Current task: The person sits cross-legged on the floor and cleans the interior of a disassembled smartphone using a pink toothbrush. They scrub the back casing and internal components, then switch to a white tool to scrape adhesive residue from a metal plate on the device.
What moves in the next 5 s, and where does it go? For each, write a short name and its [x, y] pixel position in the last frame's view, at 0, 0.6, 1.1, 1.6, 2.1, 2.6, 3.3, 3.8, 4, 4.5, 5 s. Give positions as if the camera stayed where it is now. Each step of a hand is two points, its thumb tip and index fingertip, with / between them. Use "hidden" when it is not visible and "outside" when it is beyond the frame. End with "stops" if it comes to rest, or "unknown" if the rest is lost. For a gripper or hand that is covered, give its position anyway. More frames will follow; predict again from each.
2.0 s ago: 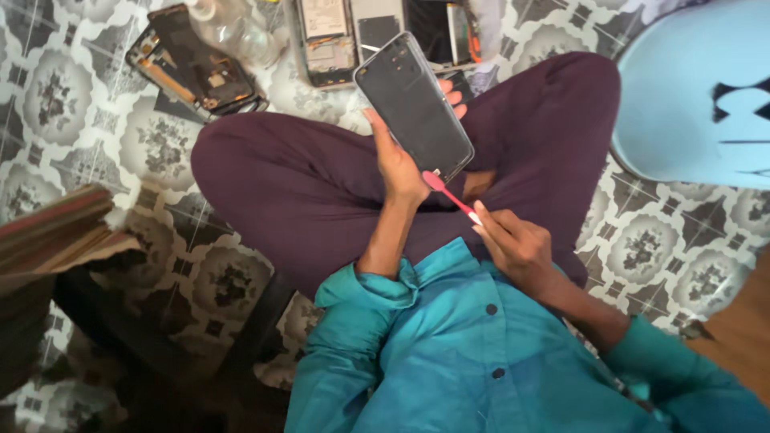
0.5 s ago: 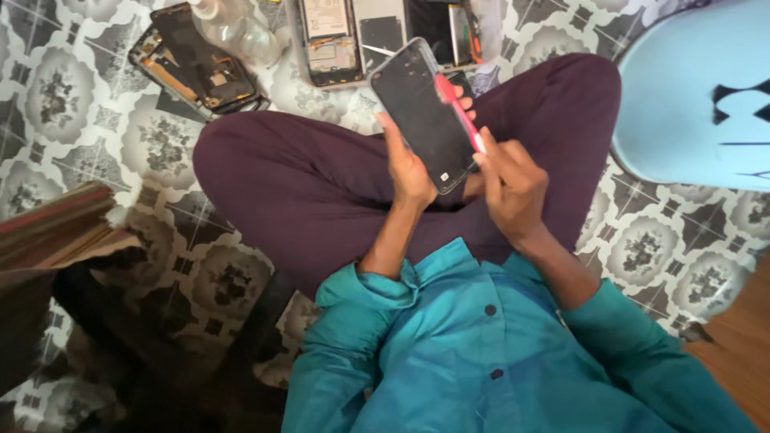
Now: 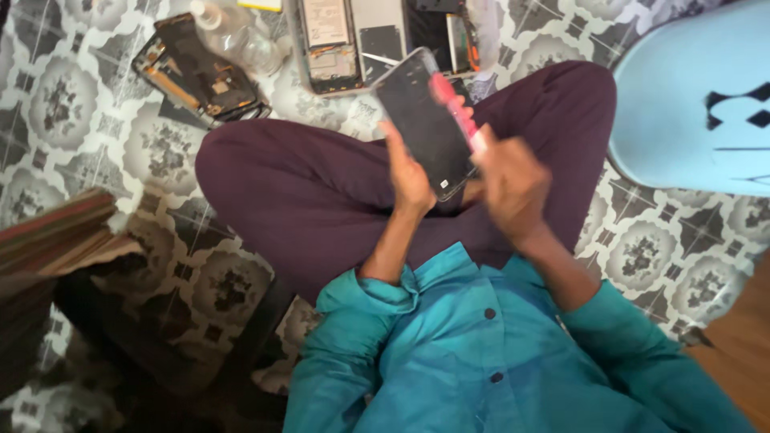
dark phone back casing: [425, 124] [431, 122] [439, 122] [433, 123] [431, 128] [451, 134] [447, 128] [435, 128] [418, 114] [413, 118] [427, 125]
pink toothbrush: [469, 130] [460, 112] [476, 106] [467, 107] [450, 123] [520, 85] [461, 114] [450, 128] [463, 201] [485, 188] [458, 133]
left hand: [382, 123]/[442, 92] [385, 123]/[447, 96] [391, 123]/[440, 96] [387, 123]/[436, 97] [390, 122]/[443, 98] [412, 113]/[485, 115] [400, 113]/[458, 106] [390, 115]/[458, 101] [371, 115]/[434, 88] [364, 123]/[419, 86] [386, 118]/[439, 95]
right hand: [479, 156]/[476, 144] [464, 150]/[458, 127] [480, 143]/[478, 124] [480, 136]/[480, 113] [461, 145]/[457, 137] [535, 99]/[542, 78] [480, 142]/[474, 114] [470, 163]/[460, 134] [476, 219]/[473, 192] [496, 206]/[494, 180] [481, 152]/[471, 133]

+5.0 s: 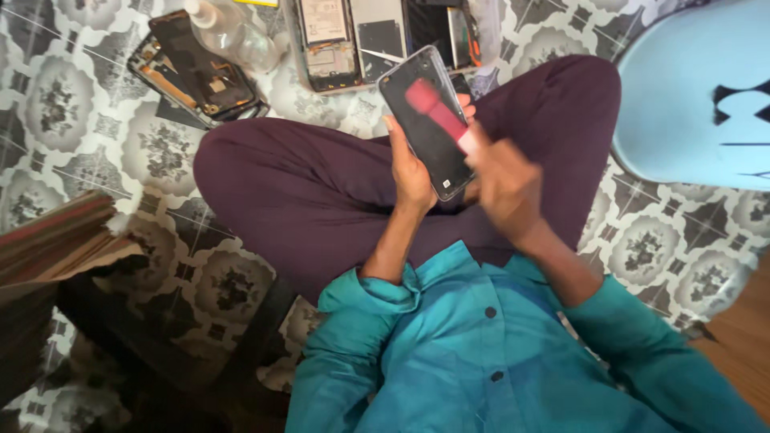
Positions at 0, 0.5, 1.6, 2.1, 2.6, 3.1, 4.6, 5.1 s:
dark phone back casing: [428, 124] [422, 129] [222, 69] [162, 73] [216, 79] stops
pink toothbrush: [460, 132] [447, 136] [496, 86] [491, 88] [493, 86] [428, 32] [385, 114] [385, 114]
thin metal tweezers: [386, 55] [386, 55] [386, 55] [386, 55] [386, 55] [386, 55] outside outside
silver and black phone display panel: [379, 22] [379, 22] [379, 22] [379, 22] [379, 22] [379, 22] [379, 22] outside
left hand: [387, 117]/[440, 94] [382, 123]/[434, 102] [184, 69]/[167, 66] [124, 55]/[145, 73] [77, 76]/[101, 80] outside unknown
right hand: [483, 151]/[474, 132] [468, 160]/[469, 141] [514, 112]/[513, 95] [501, 107]/[500, 94] [498, 106]/[500, 97] [438, 52]/[447, 40] [395, 50]/[400, 44] [470, 13]/[462, 15]

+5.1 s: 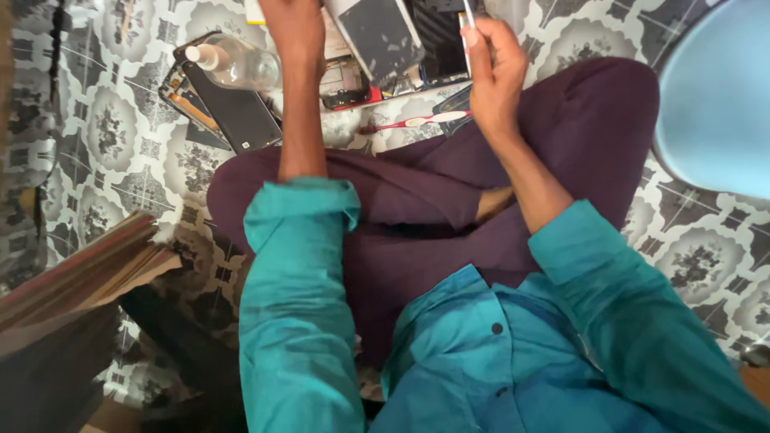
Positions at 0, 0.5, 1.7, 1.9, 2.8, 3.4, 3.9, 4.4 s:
thin metal tweezers: [469, 17] hidden [514, 101] [511, 101] [513, 156] [514, 175] [517, 187] [535, 179]
silver and black phone display panel: [371, 14] [417, 118] [458, 128] [457, 129] [450, 124] [435, 121] [427, 121] [427, 123]
left hand: outside [351, 116]/[428, 87] [407, 102]/[473, 95] [408, 100]/[474, 96] [399, 104]/[466, 104] [376, 108]/[447, 91] [364, 111]/[436, 91] [361, 115]/[436, 92]
right hand: [470, 31]/[463, 32] [481, 111]/[473, 106] [479, 91]/[471, 78] [477, 87]/[470, 75] [483, 144]/[474, 136] [483, 166]/[475, 158] [486, 174]/[477, 165] [500, 166]/[491, 158]

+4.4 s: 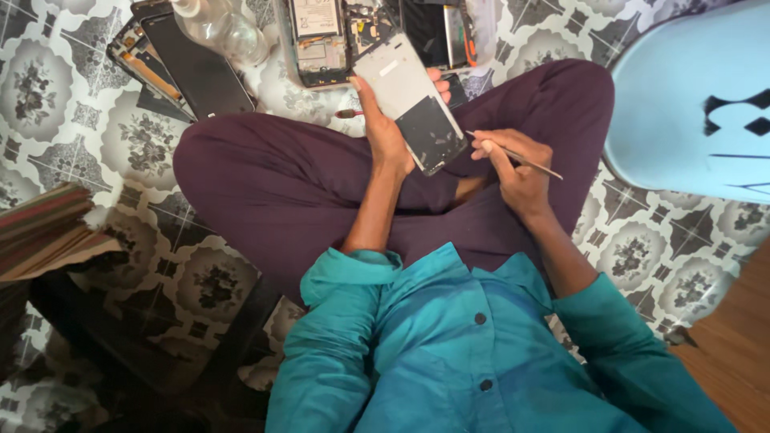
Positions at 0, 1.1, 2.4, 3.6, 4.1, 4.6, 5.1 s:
thin metal tweezers: [516, 156] hidden [476, 100] [465, 100] [474, 115] [469, 129] [471, 147]
silver and black phone display panel: [410, 103] [445, 122] [438, 116] [433, 122] [436, 115] stops
left hand: [351, 83]/[426, 68] [410, 86]/[452, 83] [403, 88]/[429, 68] [395, 88]/[436, 75] [396, 84]/[454, 94] [393, 82]/[458, 84] [388, 83]/[456, 87]
right hand: [486, 141]/[477, 133] [468, 70]/[462, 81] [442, 72]/[438, 66] [422, 86]/[420, 83] [435, 101]/[429, 100] [434, 118]/[429, 113] [436, 137]/[430, 132]

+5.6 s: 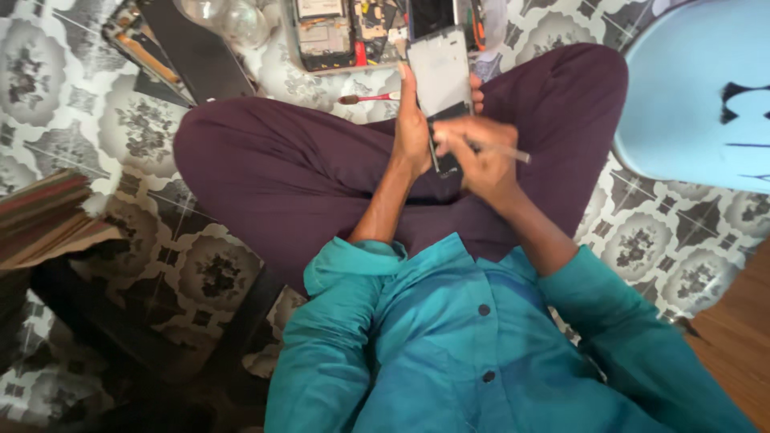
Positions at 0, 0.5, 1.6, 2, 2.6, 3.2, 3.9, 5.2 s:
thin metal tweezers: [484, 144] [488, 159] [485, 115] [482, 145] [484, 67] [493, 63] [519, 41] [511, 50]
left hand: [397, 68]/[468, 75] [389, 65]/[463, 69] [399, 71]/[464, 74] [390, 65]/[461, 65] [410, 76]/[449, 64] [408, 78]/[438, 58] [412, 81]/[437, 60] [421, 82]/[418, 53]
right hand: [446, 133]/[440, 127] [452, 156]/[447, 150] [444, 109]/[437, 106] [443, 131]/[437, 127] [434, 58]/[432, 51] [443, 47]/[438, 40] [469, 28]/[465, 27] [479, 33]/[460, 30]

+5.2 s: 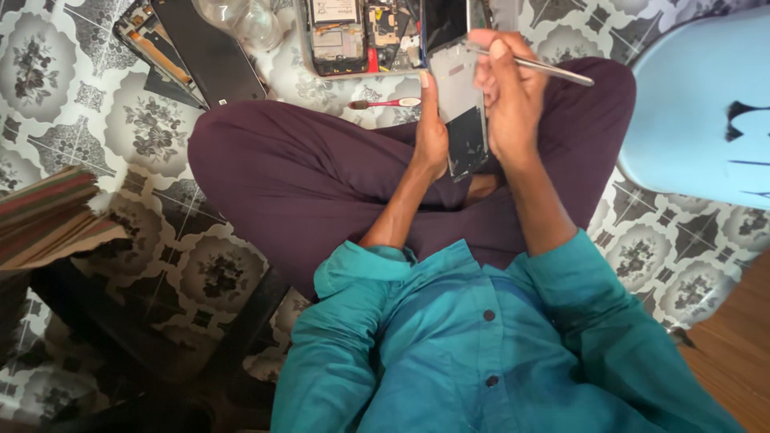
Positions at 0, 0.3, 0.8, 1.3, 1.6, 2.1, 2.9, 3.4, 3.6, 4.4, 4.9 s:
thin metal tweezers: [527, 63] [519, 86] [524, 100] [494, 122] [489, 123] [486, 80] [504, 73] [488, 82] [513, 77] [520, 71] [480, 72]
left hand: [434, 90]/[430, 62] [418, 81]/[463, 69] [416, 73]/[482, 78] [414, 74]/[482, 79] [423, 76]/[485, 81] [426, 80]/[461, 65] [434, 82]/[468, 67] [433, 82]/[464, 67] [436, 85]/[473, 73] [440, 83]/[483, 83] [431, 86]/[461, 67]
right hand: [496, 45]/[476, 41] [517, 73]/[505, 76] [511, 94]/[518, 85] [503, 128]/[504, 121] [492, 131]/[488, 120] [478, 82]/[479, 72] [490, 64]/[490, 65] [478, 75]/[479, 75] [501, 67]/[494, 58] [506, 60]/[499, 63] [478, 77]/[480, 73]

